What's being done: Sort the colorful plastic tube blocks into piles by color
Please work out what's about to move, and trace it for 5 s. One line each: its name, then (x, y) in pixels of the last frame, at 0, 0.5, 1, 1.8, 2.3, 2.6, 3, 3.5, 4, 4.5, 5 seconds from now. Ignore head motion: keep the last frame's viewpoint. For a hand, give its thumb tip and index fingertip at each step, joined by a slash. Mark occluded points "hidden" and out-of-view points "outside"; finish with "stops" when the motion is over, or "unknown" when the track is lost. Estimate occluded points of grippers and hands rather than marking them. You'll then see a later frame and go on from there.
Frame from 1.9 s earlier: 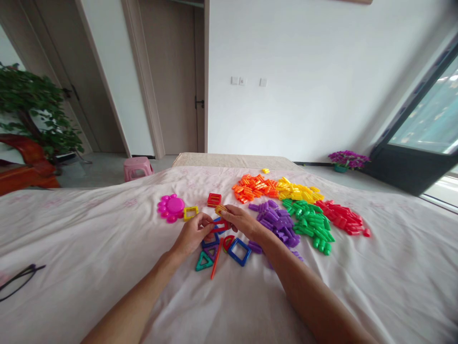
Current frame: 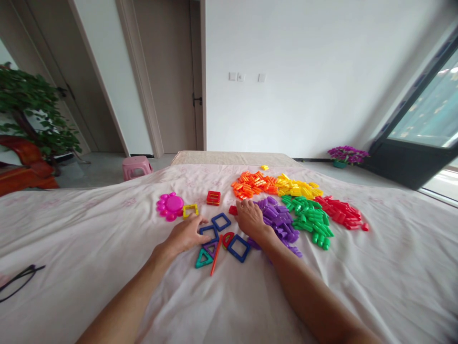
blue square magnetic tile: (208, 234) (205, 230) (205, 231) (209, 223) (207, 222) (208, 223) (208, 224) (209, 224) (212, 222) stops
blue square magnetic tile: (221, 223) (218, 221) (217, 221) (212, 220) (209, 220) (209, 221) (209, 222) (210, 221) (212, 221) stops
blue square magnetic tile: (239, 248) (239, 248) (239, 248) (239, 248) (239, 248) (239, 248) (240, 249) (236, 233) (220, 216) (215, 218) (215, 217)
red semicircle magnetic tile: (228, 240) (228, 240) (228, 240) (228, 240) (228, 240) (228, 240) (228, 240) (224, 236) (223, 231) stops
left hand: (208, 239)/(209, 224) (202, 238)/(206, 225) (209, 242)/(208, 223) (210, 231)/(209, 214) (209, 227)/(209, 214) (209, 231)/(210, 216) (209, 233)/(209, 218) (211, 231)/(212, 216) (211, 229)/(209, 210) (209, 228)/(210, 214) (209, 225)/(211, 216)
right hand: (239, 214)/(236, 207) (227, 227)/(224, 220) (225, 227)/(221, 219) (221, 229)/(217, 219) (221, 228)/(211, 212) (224, 228)/(220, 211) (235, 250)/(223, 226) (239, 229)/(227, 221) (222, 214)/(217, 210) (217, 220)/(210, 209) (217, 228)/(211, 210)

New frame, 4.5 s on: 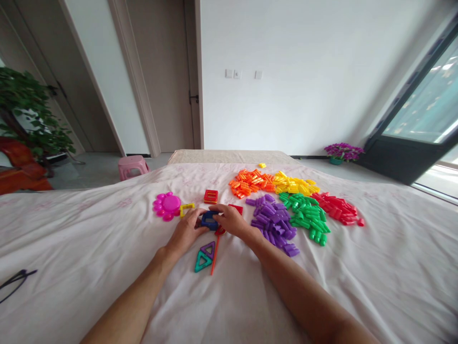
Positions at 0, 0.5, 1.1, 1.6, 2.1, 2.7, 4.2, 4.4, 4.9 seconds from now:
yellow square magnetic tile: (187, 208) (187, 208) (191, 212) (199, 216) (192, 222) (192, 222) (196, 222) stops
thin orange plastic stick: (215, 255) (215, 255) (215, 255) (215, 255) (215, 255) (215, 255) (218, 249) (215, 213) (227, 211)
joined teal and purple triangle tiles: (205, 256) (205, 256) (205, 256) (205, 256) (205, 255) (211, 255) (215, 245) stops
left hand: (207, 227)/(208, 213) (206, 223)/(209, 214) (192, 219)/(194, 216) (197, 222)/(200, 218) (201, 265)/(203, 244) (198, 266)/(204, 249) (194, 230)/(192, 228) stops
right hand: (215, 219)/(208, 208) (215, 227)/(208, 209) (226, 213)/(222, 212) (223, 236)/(221, 229) (223, 232)/(225, 231) (226, 233)/(222, 232) (234, 244)/(230, 246) (230, 224)/(226, 223) (232, 215)/(230, 213)

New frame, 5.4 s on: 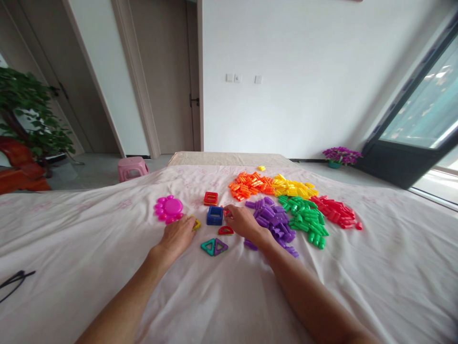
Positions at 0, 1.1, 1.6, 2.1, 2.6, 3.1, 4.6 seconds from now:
yellow square magnetic tile: (197, 225) (198, 223) (201, 222) (204, 223) (211, 229) (214, 232) (208, 232)
pink flower-shaped toy: (169, 208) (169, 208) (169, 208) (169, 208) (169, 208) (169, 208) (173, 198)
left hand: (193, 231)/(193, 228) (194, 229)/(195, 227) (196, 229)/(198, 228) (202, 230)/(202, 230) (210, 237)/(211, 232) (214, 230)/(216, 227) (167, 210)/(154, 193)

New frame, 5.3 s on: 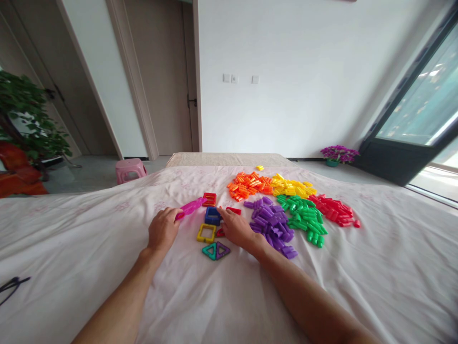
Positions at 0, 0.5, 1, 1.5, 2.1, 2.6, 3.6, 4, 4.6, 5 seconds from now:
left hand: (177, 218)/(182, 213) (183, 221)/(181, 216) (182, 221)/(185, 212) (179, 220)/(180, 217) (179, 220)/(181, 216) (179, 221)/(182, 216) (180, 221)/(184, 218) (191, 223)/(194, 220) (196, 227)/(199, 227) (194, 226)/(198, 227)
right hand: (225, 224)/(217, 209) (225, 223)/(218, 209) (226, 224)/(218, 209) (226, 224)/(218, 210) (226, 223)/(218, 209) (226, 223)/(218, 209) (225, 224)/(217, 209) (225, 224)/(216, 210) (231, 212)/(225, 202) (230, 213)/(228, 214)

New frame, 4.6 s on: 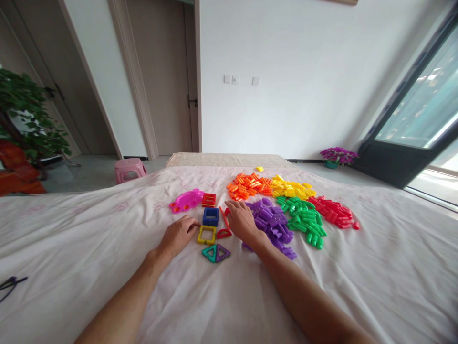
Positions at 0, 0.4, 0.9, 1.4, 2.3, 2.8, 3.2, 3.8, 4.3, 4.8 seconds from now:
pink flower-shaped toy: (187, 201) (187, 201) (187, 201) (187, 201) (189, 198) (194, 194) (201, 191) (205, 188) stops
thin orange plastic stick: (225, 219) (225, 219) (223, 216) (195, 265) (191, 272) stops
left hand: (195, 227)/(199, 228) (194, 226)/(198, 228) (191, 226)/(196, 225) (174, 214)/(177, 213) (182, 218)/(184, 208) (185, 214)/(190, 204) (189, 211)/(198, 203) (197, 206)/(204, 200) (211, 201)/(212, 194) (208, 204)/(212, 197)
right hand: (231, 212)/(225, 203) (230, 213)/(228, 214) (232, 221)/(232, 222) (213, 262)/(213, 266) (205, 257)/(202, 255) (205, 261)/(200, 260) stops

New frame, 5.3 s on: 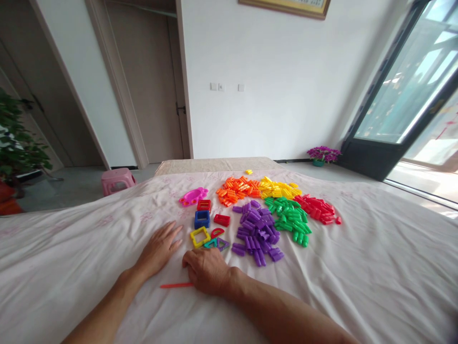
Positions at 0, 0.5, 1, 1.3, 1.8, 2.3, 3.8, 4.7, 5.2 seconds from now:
red square magnetic tiles: (222, 220) (222, 220) (222, 220) (222, 220) (222, 220) (222, 220) (212, 224) hidden hidden
blue square magnetic tile: (202, 222) (202, 222) (202, 222) (202, 222) (202, 222) (202, 222) (202, 222) (198, 223) (191, 230)
blue square magnetic tile: (202, 219) (202, 219) (202, 219) (202, 219) (202, 219) (202, 219) (201, 220) (150, 224) (152, 225)
blue square magnetic tile: (202, 216) (202, 216) (202, 216) (202, 216) (202, 216) (202, 216) (200, 217) (150, 221) (151, 222)
yellow square magnetic tile: (200, 237) (200, 237) (200, 237) (200, 237) (198, 237) (198, 237) (125, 233) stops
left hand: (179, 241)/(181, 228) (179, 240)/(182, 227) (179, 240)/(182, 227) (179, 240)/(182, 227) (180, 239)/(186, 230) (195, 246)/(196, 243) (200, 237)/(204, 222) (182, 227)/(188, 219) (187, 230)/(186, 235)
right hand: (194, 270)/(185, 267) (193, 270)/(186, 267) (193, 270)/(185, 267) (193, 269)/(185, 267) (203, 240)/(198, 237) (202, 251)/(202, 231) (217, 227)/(211, 221) (204, 239)/(200, 223) (209, 239)/(197, 237)

